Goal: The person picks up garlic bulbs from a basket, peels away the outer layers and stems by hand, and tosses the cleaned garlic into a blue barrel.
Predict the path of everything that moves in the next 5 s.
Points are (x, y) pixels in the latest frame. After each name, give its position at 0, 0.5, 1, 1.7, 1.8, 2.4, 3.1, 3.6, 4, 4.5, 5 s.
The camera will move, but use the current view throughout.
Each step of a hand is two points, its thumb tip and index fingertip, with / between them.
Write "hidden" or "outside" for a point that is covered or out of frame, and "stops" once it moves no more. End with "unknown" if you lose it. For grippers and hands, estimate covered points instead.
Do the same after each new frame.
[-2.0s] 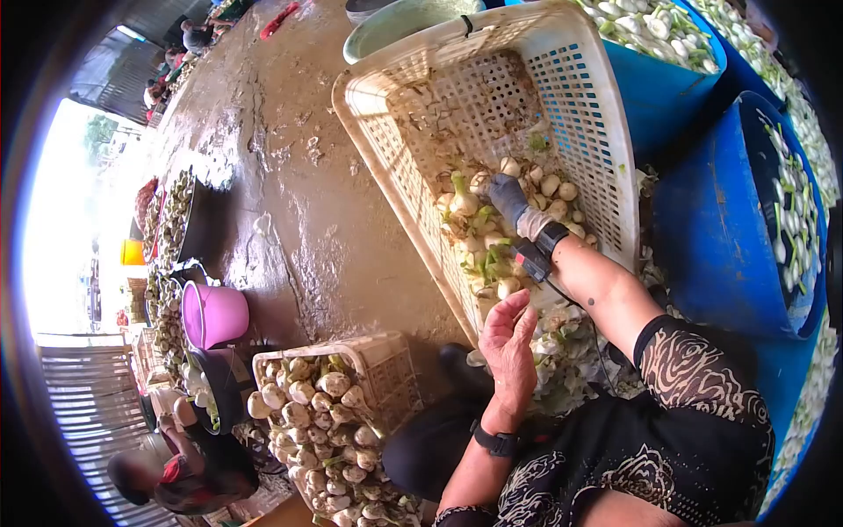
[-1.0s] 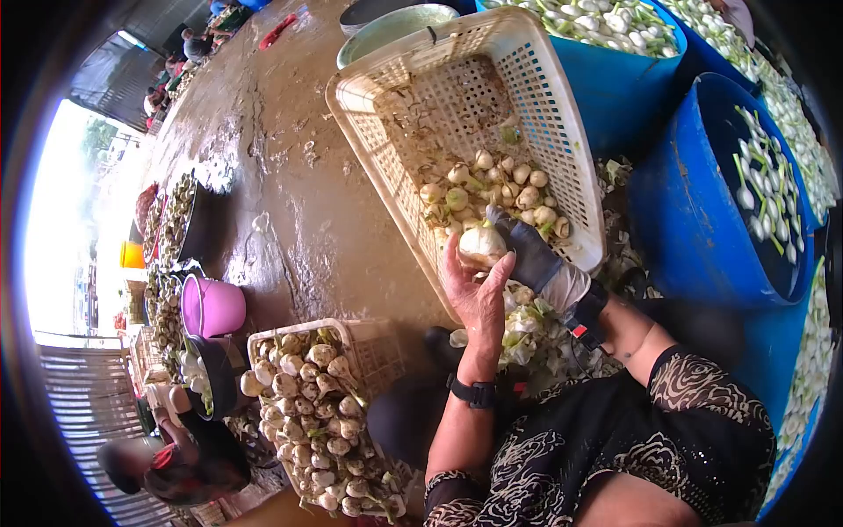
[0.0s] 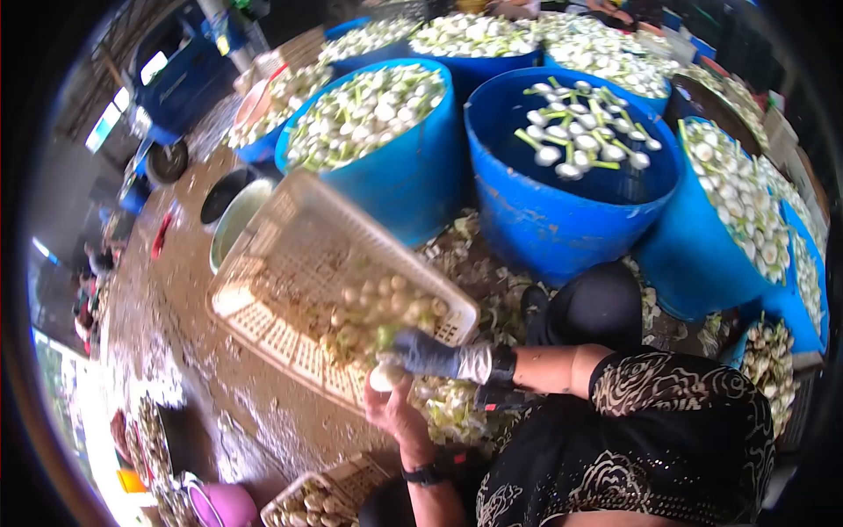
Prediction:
large garlic bulb with green stem: (387, 375) (402, 367) (412, 360) (424, 365) (428, 371) (434, 379) (443, 381) (443, 380) (428, 388) (426, 397) (426, 402)
left hand: (405, 376)/(383, 363) (401, 379)/(392, 358) (426, 364)/(413, 355) (414, 363)/(418, 355) (419, 365)/(424, 358) (443, 384)/(427, 370) (456, 387)/(436, 371) (450, 386)/(428, 367) (442, 379)/(426, 367) (437, 384)/(426, 388) (401, 393)/(416, 384)
right hand: (383, 356)/(388, 352) (415, 356)/(415, 347) (424, 351)/(421, 344) (434, 356)/(426, 343) (438, 354)/(432, 342) (445, 332)/(449, 320) (449, 361)/(443, 355) (454, 360)/(449, 349) (450, 372)/(448, 360) (443, 392)/(415, 373) (457, 396)/(454, 389)

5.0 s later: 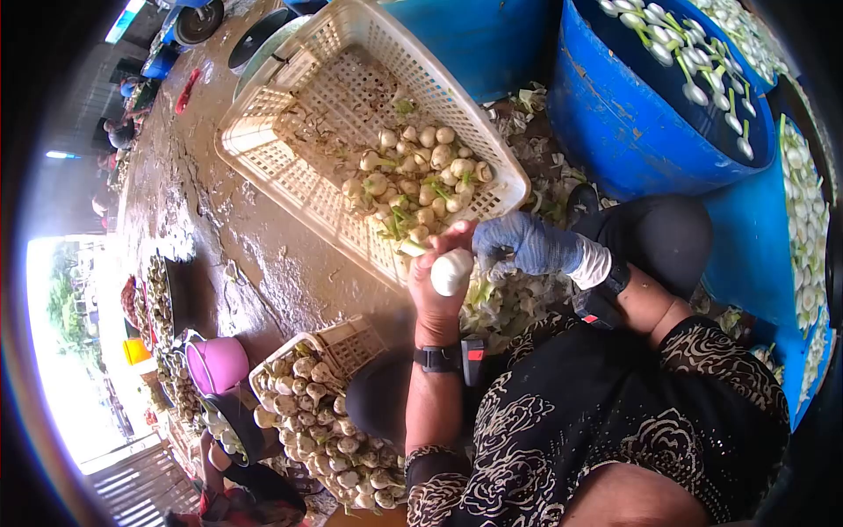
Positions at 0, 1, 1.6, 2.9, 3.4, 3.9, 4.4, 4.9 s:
large garlic bulb with green stem: (450, 271) (422, 267) (596, 66) hidden hidden hidden hidden hidden
round stemless garlic bulb: hidden hidden hidden (412, 228) (422, 229) (426, 229) (428, 228) (439, 226)
left hand: (425, 254)/(446, 246) (391, 249)/(411, 237) (394, 242)/(408, 232) (432, 239)/(394, 213) (417, 241)/(416, 219) (448, 242)/(413, 213) (458, 237)/(414, 216) (459, 236)/(413, 216)
right hand: (490, 273)/(490, 264) (496, 302)/(488, 299) (630, 116)/(546, 65) (421, 221)/(415, 203) (439, 238)/(420, 205) (439, 223)/(456, 210) (435, 220)/(458, 212) (442, 217)/(454, 211)

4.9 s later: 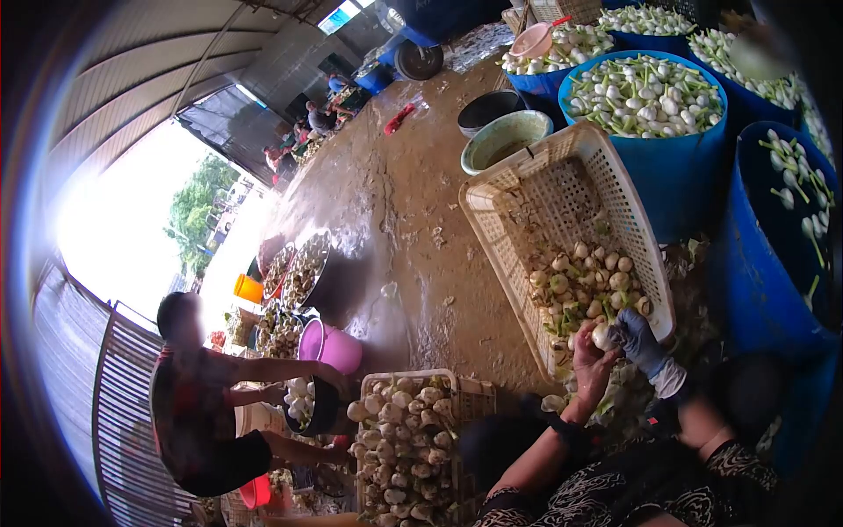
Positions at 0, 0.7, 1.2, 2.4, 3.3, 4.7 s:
round stemless garlic bulb: (606, 336) (597, 330) (582, 342) (577, 348) (594, 343) (605, 345)
left hand: (618, 347)/(594, 321) (598, 334)/(589, 316) (585, 346)/(573, 333) (585, 354)/(572, 331) (582, 348)/(580, 340) (591, 358)/(595, 362)
right hand: (609, 331)/(619, 329) (609, 333)/(612, 323) (605, 325)/(609, 326) (592, 335)/(592, 334) (592, 363)/(590, 319) (604, 367)/(602, 326)

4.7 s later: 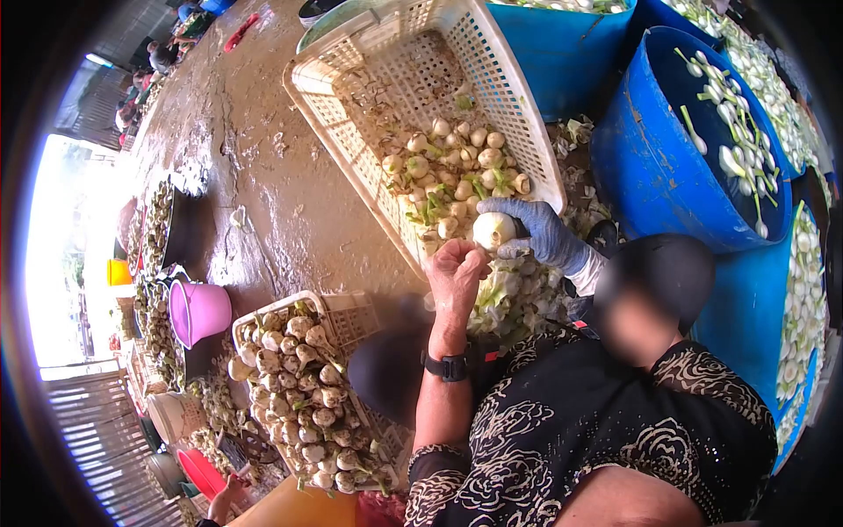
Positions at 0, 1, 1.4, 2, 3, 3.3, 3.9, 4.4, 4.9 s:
round stemless garlic bulb: (493, 231) (507, 249) (509, 255) (496, 240) (496, 245) (502, 246) (512, 215) hidden hidden
left hand: (475, 248)/(482, 253) (492, 254)/(490, 244) (486, 261)/(488, 257) (472, 251)/(475, 243) (484, 248)/(484, 238) (482, 249)/(487, 247) (525, 298)/(514, 300) (525, 276)/(516, 274) (454, 231)/(433, 228)
right hand: (496, 258)/(484, 207) (514, 244)/(493, 232) (517, 250)/(495, 241) (490, 250)/(484, 224) (499, 269)/(485, 219) (510, 276)/(488, 220) (510, 207)/(500, 203) (466, 173)/(473, 158) (449, 187)/(445, 199)

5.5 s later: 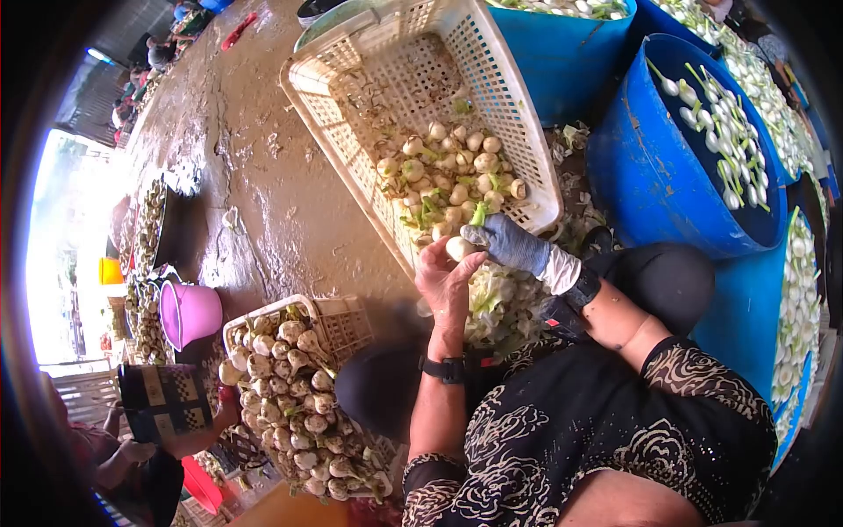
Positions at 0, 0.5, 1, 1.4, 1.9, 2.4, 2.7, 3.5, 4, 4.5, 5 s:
small garlic bulb with green stem: (461, 246) (459, 247) (466, 251) (470, 256) (474, 257) (492, 266) (478, 257) (484, 256) (466, 267) (473, 274) (463, 73)
left hand: (481, 252)/(451, 238) (444, 241)/(449, 238) (468, 247)/(453, 243) (441, 244)/(461, 243) (494, 264)/(478, 241) (496, 277)/(484, 247) (486, 269)/(470, 238) (471, 261)/(472, 239) (473, 263)/(465, 249) (476, 261)/(471, 259) (454, 248)/(468, 255)
right hand: (463, 233)/(459, 233) (476, 239)/(483, 242) (474, 245)/(480, 245) (489, 245)/(481, 237) (488, 246)/(486, 237) (501, 257)/(502, 250) (496, 260)/(487, 241) (508, 241)/(507, 243) (488, 272)/(484, 244) (497, 257)/(487, 241) (487, 119)/(467, 120)

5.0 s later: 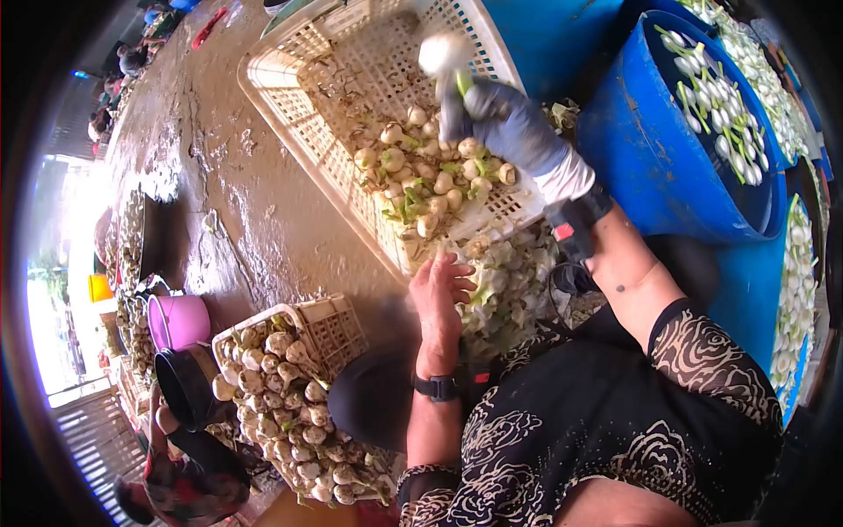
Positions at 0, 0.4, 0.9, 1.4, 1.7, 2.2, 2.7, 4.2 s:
garlic bulb with green stem: hidden hidden (417, 248) (447, 252) (444, 259) (454, 252) (456, 264) (460, 263)
left hand: (442, 252)/(458, 258) (465, 250)/(471, 255) (420, 252)/(406, 234) (470, 263)/(435, 238) (428, 262)/(432, 244) (445, 258)/(451, 242) (423, 250)/(458, 246) (482, 270)/(453, 246)
right hand: (474, 109)/(450, 110) (428, 234)/(417, 226) (437, 253)/(427, 220) (446, 231)/(452, 230) (464, 246)/(464, 240) (456, 238)/(461, 231) (465, 253)/(471, 244) (476, 257)/(470, 242)

